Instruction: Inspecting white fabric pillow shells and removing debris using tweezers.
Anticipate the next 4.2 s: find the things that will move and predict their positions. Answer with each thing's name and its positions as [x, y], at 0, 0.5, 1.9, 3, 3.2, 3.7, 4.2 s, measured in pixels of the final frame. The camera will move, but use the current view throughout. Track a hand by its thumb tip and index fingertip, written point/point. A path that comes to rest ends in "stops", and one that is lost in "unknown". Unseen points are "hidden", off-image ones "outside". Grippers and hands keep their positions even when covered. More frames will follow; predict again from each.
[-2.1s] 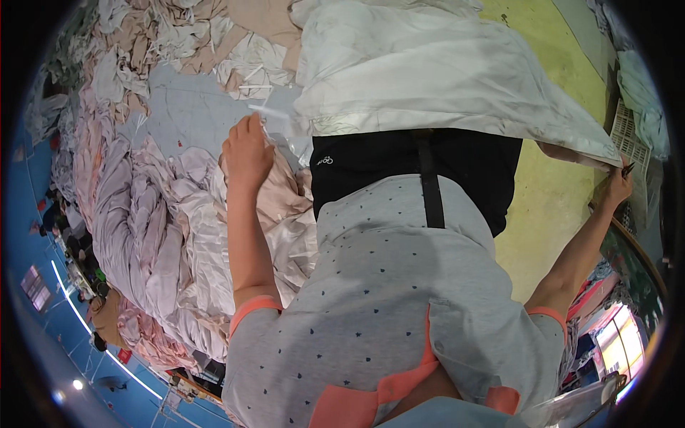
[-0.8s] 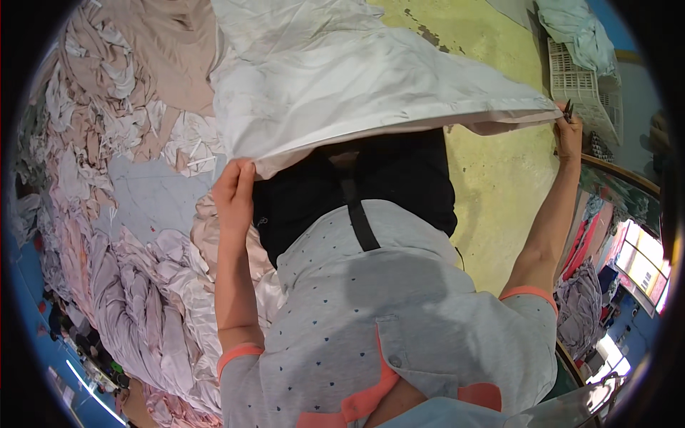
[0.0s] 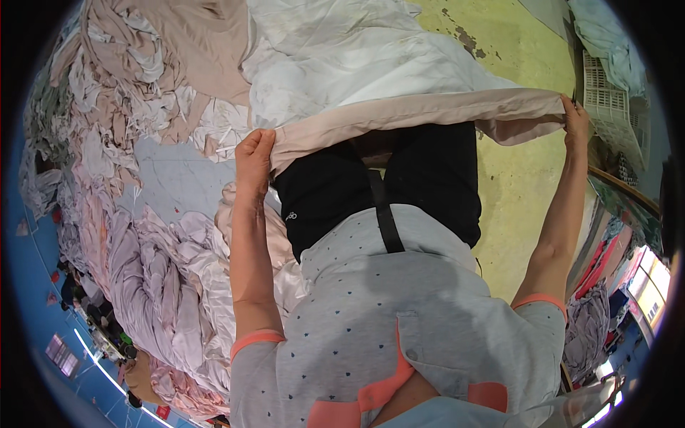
white and beige fabric shell: [375, 83] [383, 79] [346, 82] [310, 109] [303, 109] [302, 105] [278, 91]
black tweezers: [575, 102] [568, 102] [324, 118] [391, 60] [404, 52] [417, 44] [303, 71]
left hand: [271, 131]/[278, 137] [268, 131]/[275, 138] [279, 142]/[285, 144] [248, 159]/[252, 154] [237, 160]/[242, 159] [229, 154]/[233, 156] [237, 99]/[246, 94]
right hand: [561, 94]/[560, 100] [556, 97]/[555, 104] [312, 126]/[305, 109] [372, 74]/[378, 80] [388, 66]/[393, 71] [400, 57]/[400, 56] [283, 101]/[291, 100]

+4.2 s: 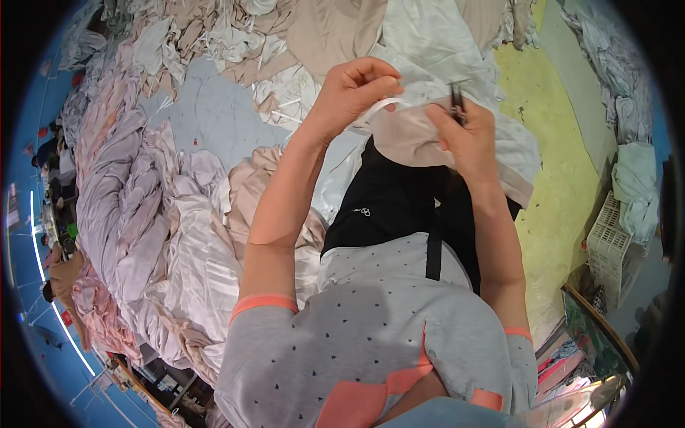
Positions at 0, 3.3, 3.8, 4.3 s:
white and beige fabric shell: [428, 102] [445, 116] [521, 175] [469, 135]
black tweezers: [457, 103] [552, 213] hidden hidden
left hand: [393, 83]/[398, 84] [445, 150]/[451, 134] [427, 159]/[454, 99] unknown
right hand: [428, 111]/[432, 115] [538, 209]/[538, 209] [465, 186]/[462, 176] [510, 190]/[526, 180]

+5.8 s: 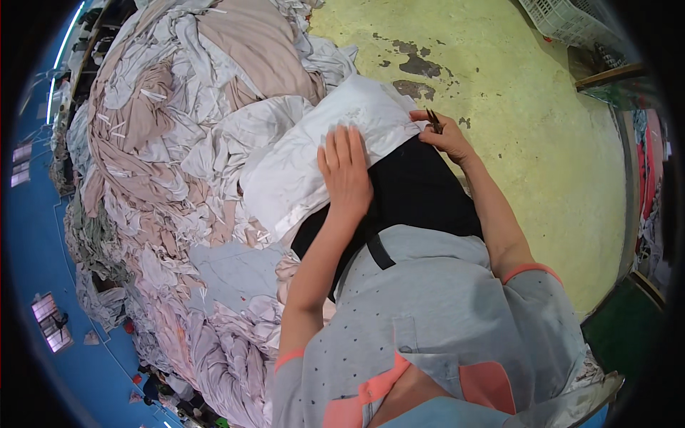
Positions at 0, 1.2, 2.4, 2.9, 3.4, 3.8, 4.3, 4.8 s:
white and beige fabric shell: [316, 144] [286, 177] [293, 162] [296, 156] [295, 154] [298, 141] [292, 137] [296, 128]
black tweezers: [435, 122] [451, 75] [414, 27] [406, 26] [405, 31] [396, 35] [390, 48] [395, 91]
left hand: [355, 170]/[347, 139] [251, 237]/[236, 225] [235, 221]/[239, 216] [237, 219]/[240, 215] [237, 217]/[239, 215] [270, 166]/[254, 158] [377, 91]/[381, 89] [368, 92]/[375, 93]
right hand: [420, 142]/[412, 115] [442, 70]/[431, 58] [402, 40]/[404, 44] [393, 40]/[394, 46] [391, 44]/[395, 53] [383, 49]/[389, 59] [378, 62]/[378, 68] [391, 100]/[392, 81]

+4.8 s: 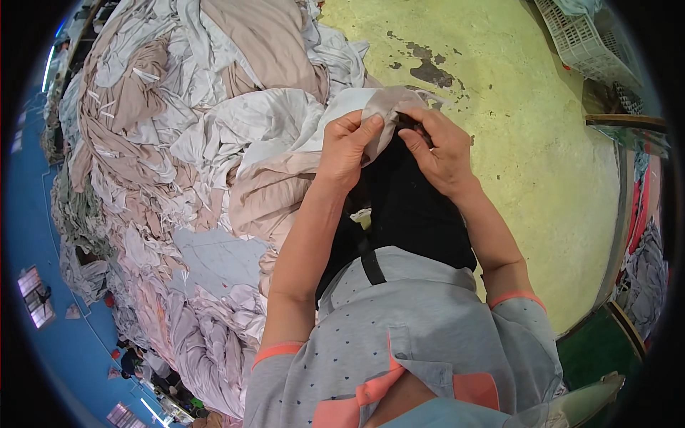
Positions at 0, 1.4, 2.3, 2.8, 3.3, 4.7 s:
black tweezers: [410, 122] [411, 128] [412, 128] [415, 129] [425, 131] [414, 86]
left hand: [379, 118]/[386, 118] [384, 119]/[393, 121] [388, 123]/[394, 122] [390, 122]/[396, 122] [393, 125]/[400, 127] [356, 133]/[364, 126]
right hand: [404, 132]/[408, 111] [409, 134]/[410, 119] [412, 135]/[414, 119] [414, 135]/[414, 121] [408, 131]/[410, 116] [397, 95]/[394, 95]

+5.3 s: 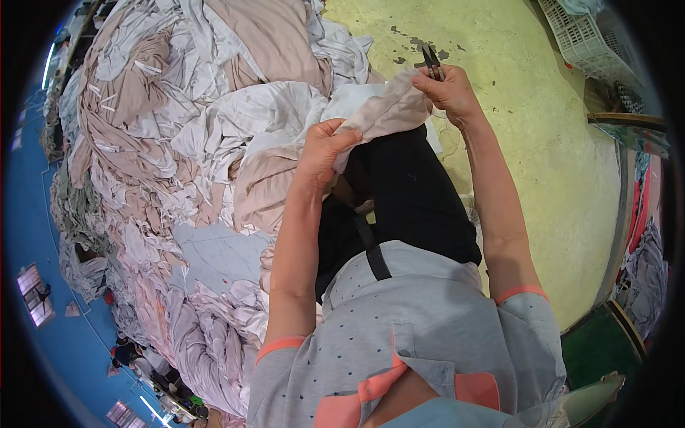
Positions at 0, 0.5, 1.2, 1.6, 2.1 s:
white and beige fabric shell: [294, 141] [294, 140] [298, 140] [297, 148] [275, 167]
black tweezers: [432, 63] [425, 73] [439, 71] [423, 125] [347, 59]
left hand: [360, 134]/[359, 125] [346, 145]/[349, 139] [382, 131]/[371, 118] [384, 148]/[385, 139] [213, 276]/[206, 259]
right hand: [412, 79]/[415, 78] [403, 83]/[406, 87] [416, 84]/[418, 87] [403, 134]/[399, 117] [338, 60]/[336, 50]

